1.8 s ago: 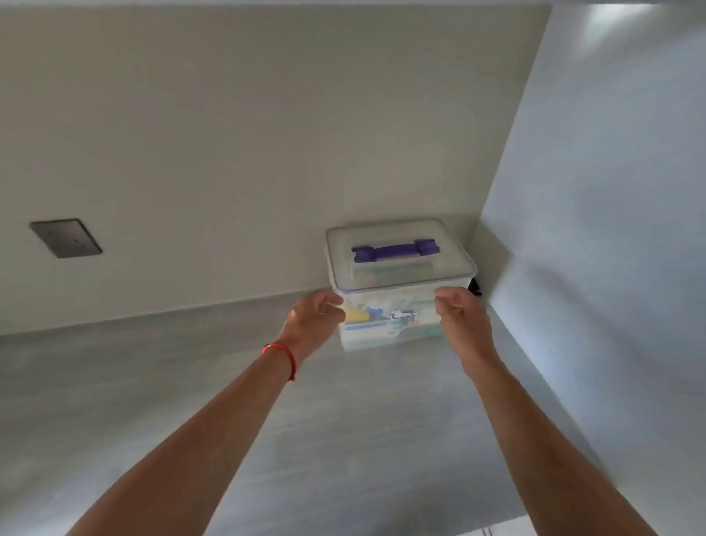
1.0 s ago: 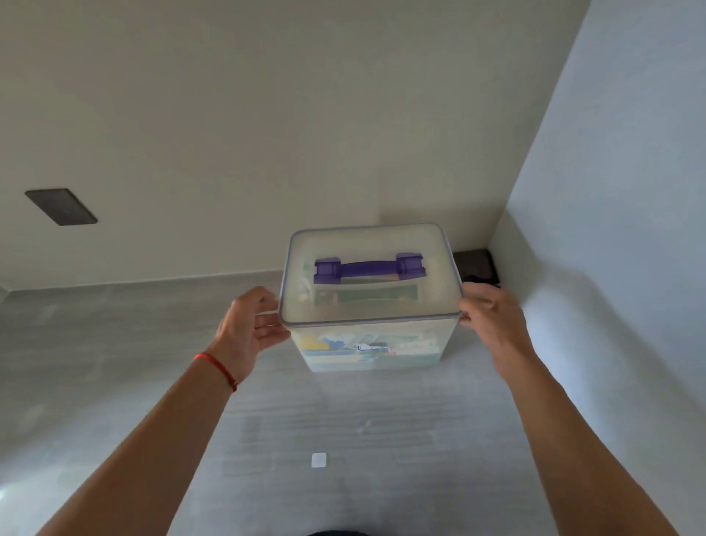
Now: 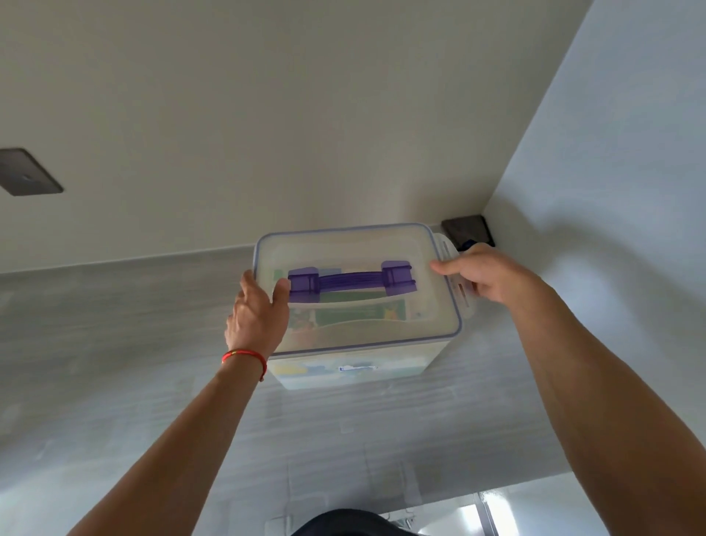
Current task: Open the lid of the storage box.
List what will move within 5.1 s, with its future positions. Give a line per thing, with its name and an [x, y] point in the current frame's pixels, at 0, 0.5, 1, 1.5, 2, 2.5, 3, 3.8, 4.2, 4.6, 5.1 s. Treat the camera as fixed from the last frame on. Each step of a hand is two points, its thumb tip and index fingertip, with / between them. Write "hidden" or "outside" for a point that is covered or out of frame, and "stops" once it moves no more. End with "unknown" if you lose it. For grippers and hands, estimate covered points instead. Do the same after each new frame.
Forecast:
clear lid with purple handle: [355, 284] [352, 286] [353, 287] [352, 291] [351, 284] [353, 283] [352, 283] [352, 285] [372, 268] [494, 291] [501, 344]
left hand: [282, 279]/[252, 273] [296, 290]/[272, 295] [336, 279]/[331, 245] [337, 275]/[328, 242] [337, 278]/[328, 246] [363, 371]/[352, 288] [355, 379]/[353, 287] [295, 303]/[265, 266] [272, 274]/[248, 236] [448, 225]/[458, 184] [487, 276]/[479, 274]
right hand: [426, 269]/[439, 275] [393, 260]/[408, 236] [382, 199]/[391, 228] [400, 186]/[391, 208] [378, 269]/[380, 255] [433, 361]/[436, 357] [415, 333]/[407, 353] [444, 293]/[440, 295] [473, 290]/[494, 273] [555, 375]/[551, 377] [521, 429]/[527, 443]

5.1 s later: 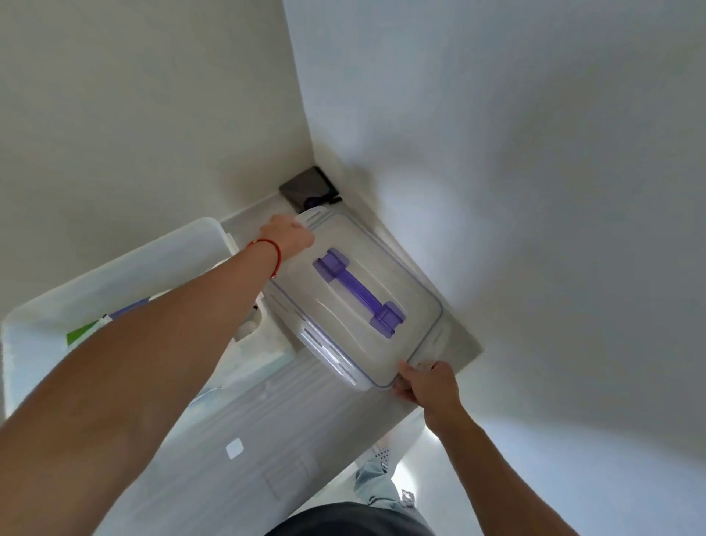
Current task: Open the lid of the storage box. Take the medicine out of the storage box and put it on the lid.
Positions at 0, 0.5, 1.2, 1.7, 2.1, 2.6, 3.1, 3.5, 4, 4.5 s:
clear lid with purple handle: [356, 294] [348, 291] [340, 294] stops
large green and white medicine carton: [127, 367] [127, 367] [102, 378] [47, 337] [324, 254] [318, 283] [277, 302] stops
white pill bottle: hidden hidden [221, 283] [221, 283] [221, 283] [221, 283] [213, 267] [205, 252] [322, 294] [300, 291]
left hand: [305, 239]/[303, 238] [255, 249]/[269, 232] [90, 373]/[76, 342] [43, 307]/[6, 289] [190, 312]/[189, 306] [151, 337]/[162, 329] [137, 351]/[149, 347] [153, 350]/[159, 346] [211, 340]/[200, 332] [202, 338]/[192, 322]
right hand: [396, 365]/[409, 373] [366, 355]/[370, 367] [199, 307]/[207, 292] [200, 275]/[201, 264] [362, 266]/[367, 266] [353, 281]/[350, 265] [240, 303]/[216, 270] [204, 285]/[201, 217] [305, 308]/[316, 291] [296, 311]/[311, 268]

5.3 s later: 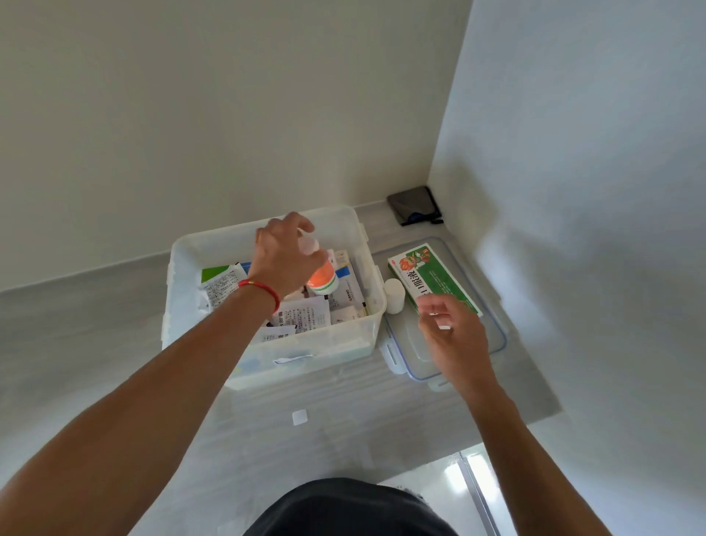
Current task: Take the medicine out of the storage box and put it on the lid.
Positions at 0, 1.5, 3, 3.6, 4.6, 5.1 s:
orange-label pill bottle: [319, 271] [412, 315] stops
white and blue medicine sachets: [303, 315] [303, 315] [303, 315] [297, 313] [449, 267] [425, 272]
left hand: [323, 252]/[310, 231] [306, 266]/[287, 253] [255, 330]/[259, 311] [226, 304]/[229, 303] [265, 303]/[260, 296] [212, 309]/[221, 293]
right hand: [425, 313]/[419, 302] [427, 302]/[435, 281] [429, 313]/[439, 297] [297, 317]/[297, 293] [442, 267]/[455, 266] [427, 261]/[445, 245]

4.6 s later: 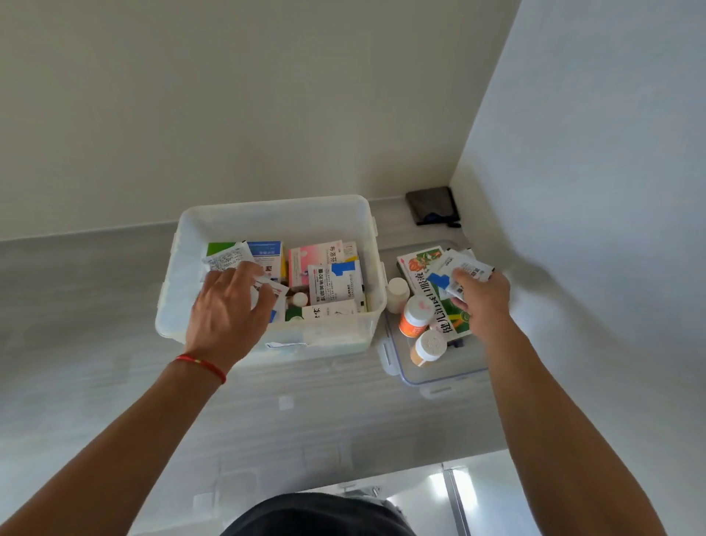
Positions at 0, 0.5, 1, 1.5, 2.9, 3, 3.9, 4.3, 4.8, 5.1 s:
white and blue medicine sachets: [458, 273] [433, 275] [428, 278] [428, 278] hidden hidden hidden hidden hidden hidden
white and blue medicine sachets: [229, 260] [229, 260] [228, 275] [235, 277] [428, 269] stops
white and blue medicine sachets: [270, 298] [270, 298] [270, 298] [270, 298] [270, 298] [270, 298] [238, 270] [458, 235] [460, 320] [454, 319]
left hand: [263, 285]/[260, 277] [210, 284]/[221, 269] [174, 301]/[194, 269] [175, 298]/[189, 261] [215, 281]/[221, 252] [188, 287]/[202, 257] [183, 290]/[189, 256] [205, 285]/[202, 261] stops
right hand: [451, 272]/[465, 273] [437, 264]/[458, 250] [248, 319]/[216, 267] [251, 264]/[225, 255] [446, 244]/[451, 234] [427, 222]/[426, 211] [238, 281]/[238, 252] [461, 229]/[461, 218] [458, 319]/[466, 314] [457, 312]/[476, 305]

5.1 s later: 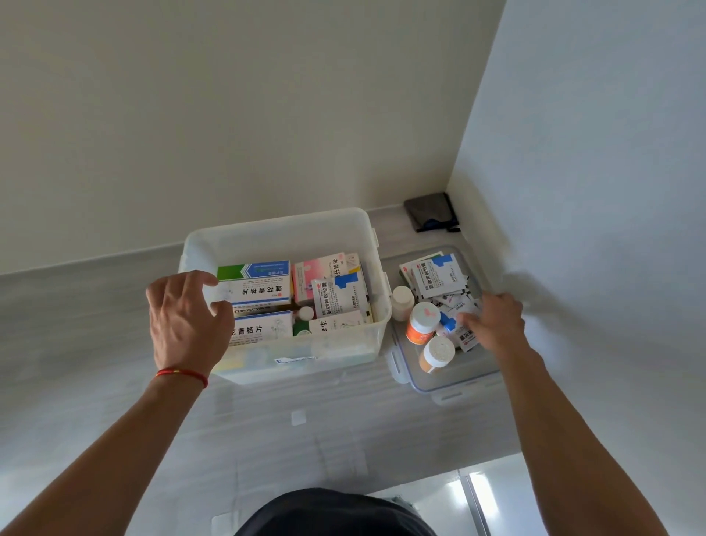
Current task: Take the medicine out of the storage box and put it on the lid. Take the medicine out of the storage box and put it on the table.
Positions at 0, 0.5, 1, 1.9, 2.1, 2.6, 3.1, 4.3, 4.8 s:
single white and blue medicine sachet: [340, 295] [329, 297] [393, 244] [455, 303] [466, 313] stops
small white carton with green end: [330, 323] [330, 323] [330, 323] [330, 323] [330, 323] [329, 321] [264, 345] [209, 431] [229, 423]
white, blue and green medicine carton: [254, 283] [254, 283] [254, 283] [254, 283] [254, 283] [254, 283] [254, 283] [244, 282] [207, 372]
left hand: [217, 306]/[213, 285] [270, 301]/[272, 289] [269, 302]/[271, 295] [188, 326]/[212, 302] [189, 328]/[217, 303] [190, 324]/[216, 305] [176, 371]/[190, 358] [144, 371]/[137, 346] [232, 426]/[225, 401]
right hand: [463, 317]/[482, 308] [338, 287]/[328, 264] [389, 245]/[398, 236] [404, 273]/[397, 271] [306, 305]/[311, 304] [327, 328]/[327, 314] [246, 350]/[255, 309] [255, 306]/[246, 267] [225, 404]/[208, 333]

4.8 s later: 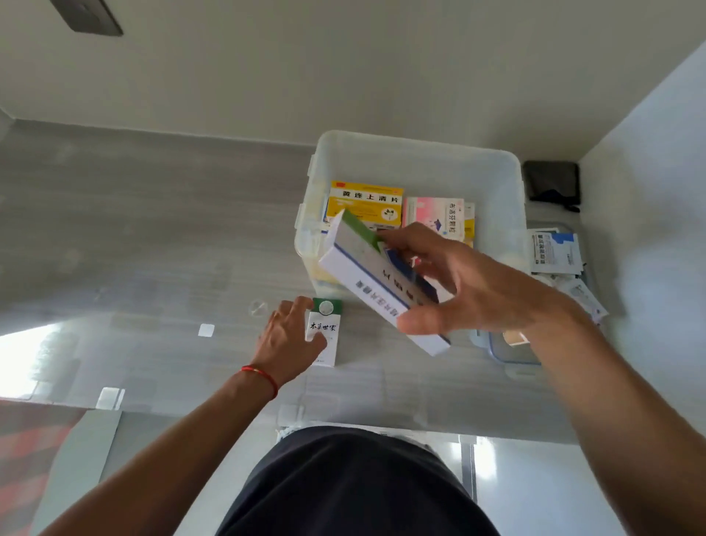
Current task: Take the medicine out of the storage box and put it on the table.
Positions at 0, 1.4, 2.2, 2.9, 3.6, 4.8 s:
white, blue and green medicine carton: [383, 282] [368, 335] stops
yellow medicine carton: [364, 206] [364, 203] [405, 210] [357, 344] stops
white carton with blue end: hidden hidden [350, 214] [350, 214] [350, 214] [443, 290]
left hand: [321, 335]/[314, 311] [337, 224]/[328, 193] [336, 210]/[328, 194] [310, 339]/[303, 320] [309, 247]/[315, 217] [338, 235]/[337, 218]
right hand: [393, 318]/[365, 243] [380, 212]/[377, 185] [379, 245]/[408, 168] [374, 332]/[378, 329] [445, 206]/[438, 198] [469, 307]/[433, 258]

